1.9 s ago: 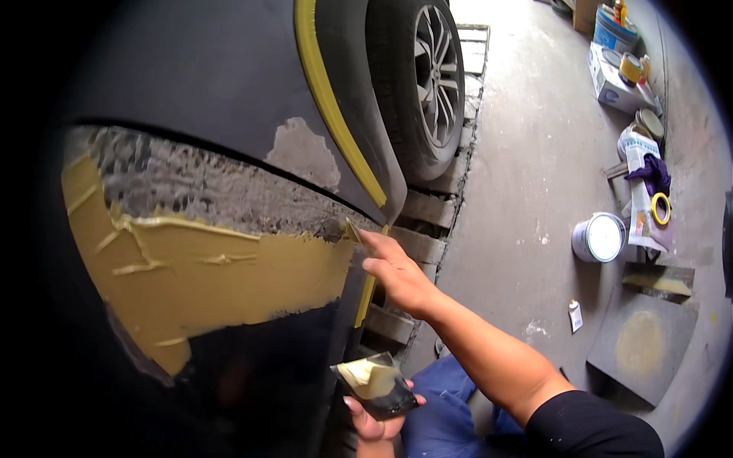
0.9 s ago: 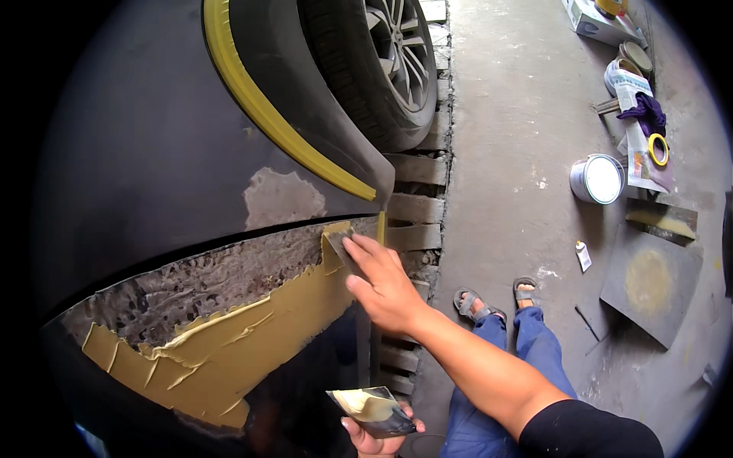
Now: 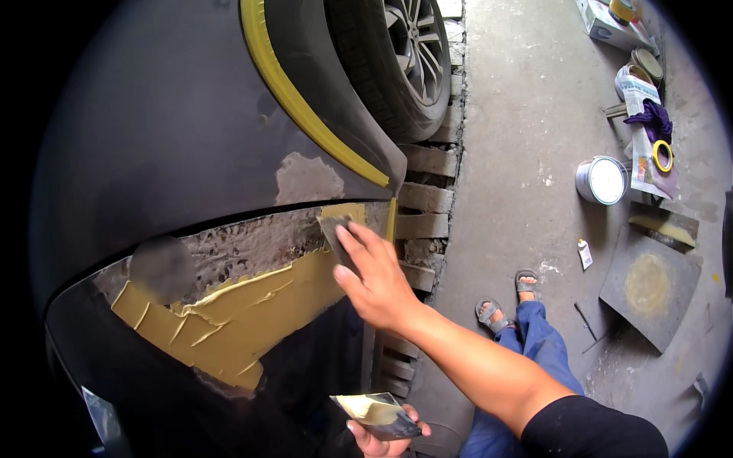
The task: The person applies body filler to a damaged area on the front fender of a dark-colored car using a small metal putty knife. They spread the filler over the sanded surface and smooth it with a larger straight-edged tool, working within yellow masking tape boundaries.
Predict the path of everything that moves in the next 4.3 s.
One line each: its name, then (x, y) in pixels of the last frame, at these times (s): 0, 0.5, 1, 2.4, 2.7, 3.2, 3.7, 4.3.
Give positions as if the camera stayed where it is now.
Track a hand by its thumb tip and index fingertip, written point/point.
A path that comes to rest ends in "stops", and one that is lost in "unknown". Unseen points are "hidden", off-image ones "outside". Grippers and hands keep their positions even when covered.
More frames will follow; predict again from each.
small metal putty knife: (337, 238) (374, 283) (363, 332) (235, 257) (262, 317) (227, 324) (165, 307) (152, 309)
wide metal filler scraper plate: (377, 416) (343, 372) (299, 367) (322, 446) (320, 450) outside outside outside
left hand: (342, 425)/(365, 399) (313, 398)/(338, 359) (304, 415)/(306, 366) outside/(300, 427) outside/(300, 431) outside/(289, 443) outside/(283, 451) outside/(280, 453)
right hand: (341, 276)/(342, 235) (394, 319)/(382, 279) (394, 360)/(373, 329) (238, 302)/(239, 247) (280, 357)/(265, 311) (241, 365)/(227, 315) (177, 355)/(165, 292) (161, 351)/(153, 292)

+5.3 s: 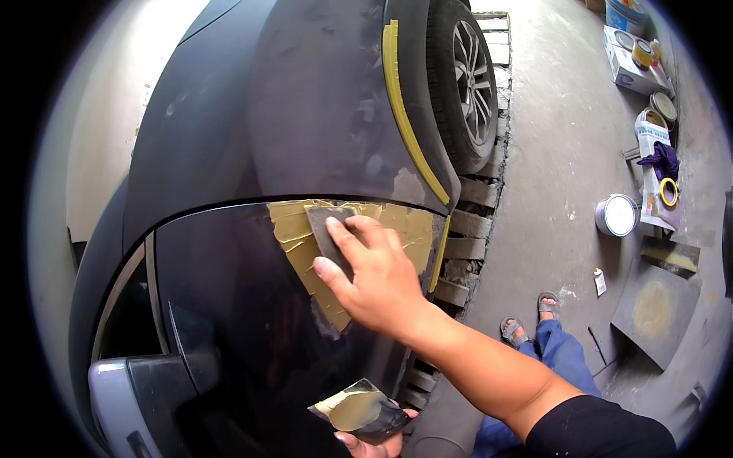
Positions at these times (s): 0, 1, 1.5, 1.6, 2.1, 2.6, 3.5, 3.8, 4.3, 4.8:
small metal putty knife: (330, 232) (329, 257) (356, 243) (365, 245) (355, 226) (338, 229) (359, 234) (382, 255) (382, 228) (381, 223)
wide metal filler scraper plate: (360, 412) (364, 410) (367, 410) (366, 410) (366, 408) (369, 411) (373, 410) (371, 408) (371, 407) (377, 403)
left hand: (329, 436)/(342, 397) (333, 435)/(347, 397) (337, 434)/(350, 397) (336, 434)/(349, 398) (336, 431)/(353, 394) (337, 434)/(353, 396) (343, 432)/(359, 395) (342, 432)/(357, 395) (341, 428)/(356, 394) (346, 425)/(362, 389)
right hand: (324, 267)/(334, 226) (327, 291)/(330, 251) (356, 268)/(363, 234) (365, 271)/(372, 236) (349, 255)/(359, 219) (336, 260)/(345, 222) (360, 270)/(363, 235) (386, 286)/(388, 255) (381, 253)/(388, 225) (376, 246)/(384, 219)

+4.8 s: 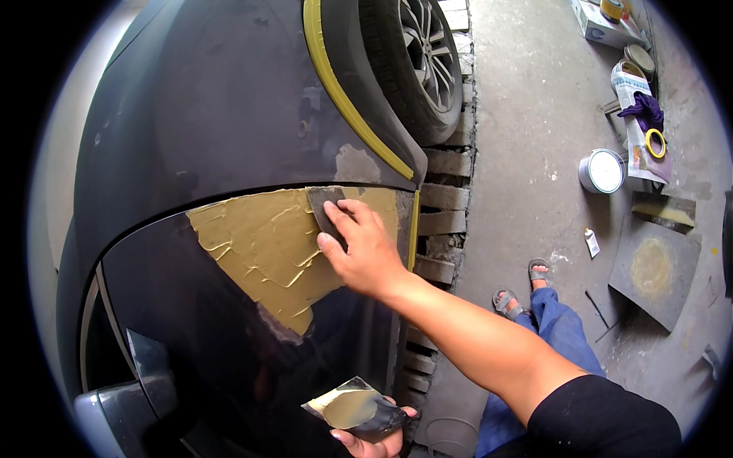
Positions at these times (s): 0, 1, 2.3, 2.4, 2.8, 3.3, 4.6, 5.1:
small metal putty knife: (328, 212) (350, 239) (416, 261) (410, 229) (364, 212) (356, 213) (370, 211) (386, 221)
wide metal filler scraper plate: (356, 409) (366, 407) (367, 326) (376, 329) (391, 353) (390, 352) (393, 357) (387, 359)
left hand: (327, 435)/(338, 395) (337, 430)/(349, 394) (364, 361)/(374, 327) (367, 360)/(376, 324) (372, 373)/(383, 348) (371, 373)/(382, 348) (372, 379)/(378, 352) (366, 381)/(370, 350)
right hand: (326, 239)/(331, 207) (351, 264)/(353, 235) (436, 283)/(424, 265) (419, 249)/(412, 229) (366, 237)/(368, 209) (361, 241)/(362, 211) (372, 240)/(375, 212) (390, 245)/(394, 217)

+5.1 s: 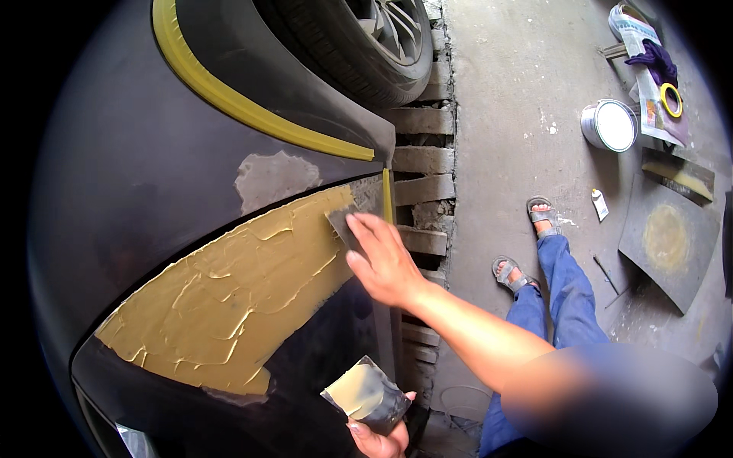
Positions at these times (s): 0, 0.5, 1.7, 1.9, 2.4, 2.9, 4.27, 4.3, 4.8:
small metal putty knife: (344, 227) (354, 214) (368, 225) (355, 212) (400, 305) (447, 310) (412, 283) (418, 280) (362, 208)
wide metal filler scraper plate: (366, 395) (373, 387) (381, 380) (380, 377) (396, 335) (376, 304) (384, 302) (384, 303) (388, 351)
left hand: (345, 426)/(348, 385) (350, 416)/(355, 377) (361, 408)/(369, 371) (353, 401)/(365, 366) (363, 334)/(391, 311) (353, 336)/(373, 289) (383, 333)/(391, 302) (381, 335)/(385, 303) (379, 373)/(384, 346)
right hand: (353, 257)/(353, 219) (360, 241)/(362, 207) (381, 255)/(373, 225) (363, 240)/(356, 207) (438, 319)/(404, 310) (464, 314)/(446, 300) (446, 304)/(417, 288) (449, 303)/(421, 288) (370, 232)/(365, 200)

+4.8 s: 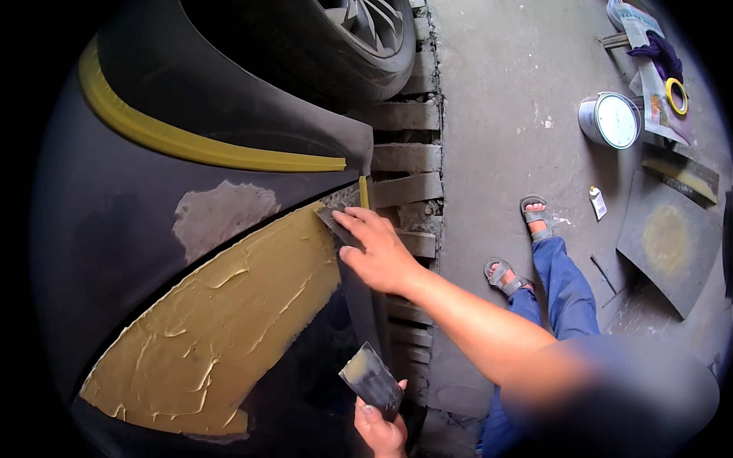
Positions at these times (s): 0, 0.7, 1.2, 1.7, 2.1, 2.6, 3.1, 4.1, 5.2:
small metal putty knife: (337, 224) (333, 230) (342, 223) (348, 226) (359, 260) (369, 310) (462, 278) (463, 439) outside
wide metal filler scraper plate: (371, 380) (380, 383) (380, 383) (381, 382) (381, 385) (384, 374) (361, 365) (393, 431) (330, 444)
left hand: (361, 406)/(367, 373) (369, 410)/(372, 377) (370, 410)/(374, 377) (366, 406)/(372, 374) (349, 398)/(375, 367) (354, 377)/(381, 355) (330, 388)/(356, 343) (390, 457)/(377, 442) (355, 451)/(325, 457)
right hand: (346, 251)/(340, 215) (337, 257)/(331, 219) (354, 253)/(345, 215) (359, 258)/(351, 221) (372, 290)/(361, 256) (405, 338)/(373, 313) (489, 294)/(458, 270) (448, 418)/(427, 382) outside/(345, 442)

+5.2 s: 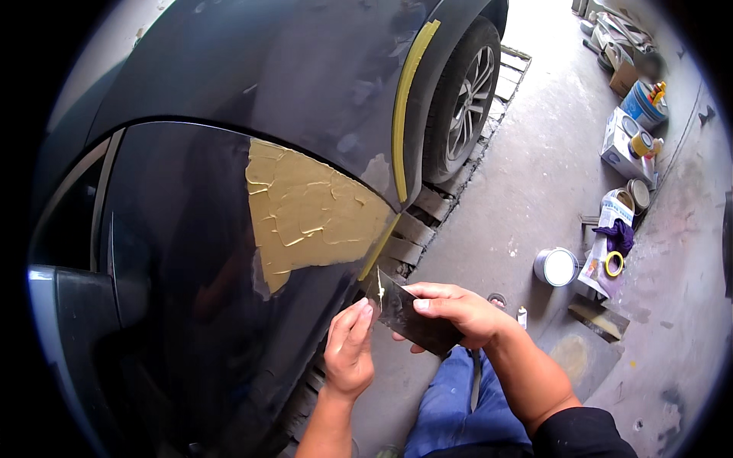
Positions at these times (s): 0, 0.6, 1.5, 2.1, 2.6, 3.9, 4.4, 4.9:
small metal putty knife: (415, 317) (328, 206) (271, 191) (279, 188) hidden (376, 278) (487, 305) (555, 294)
wide metal filler scraper plate: (370, 307) (375, 374) (359, 388) (361, 389) (364, 389) (367, 370) (445, 313) (532, 280)
left hand: (368, 329)/(372, 307) (369, 381)/(369, 365) (355, 390)/(356, 375) (357, 391)/(358, 379) (361, 394)/(362, 381) (359, 374)/(357, 361) (441, 307)/(447, 295) (529, 280)/(531, 277)
right hand: (418, 304)/(392, 299) (321, 243)/(334, 195) (254, 227)/(279, 170) (263, 227)/(286, 174) unknown

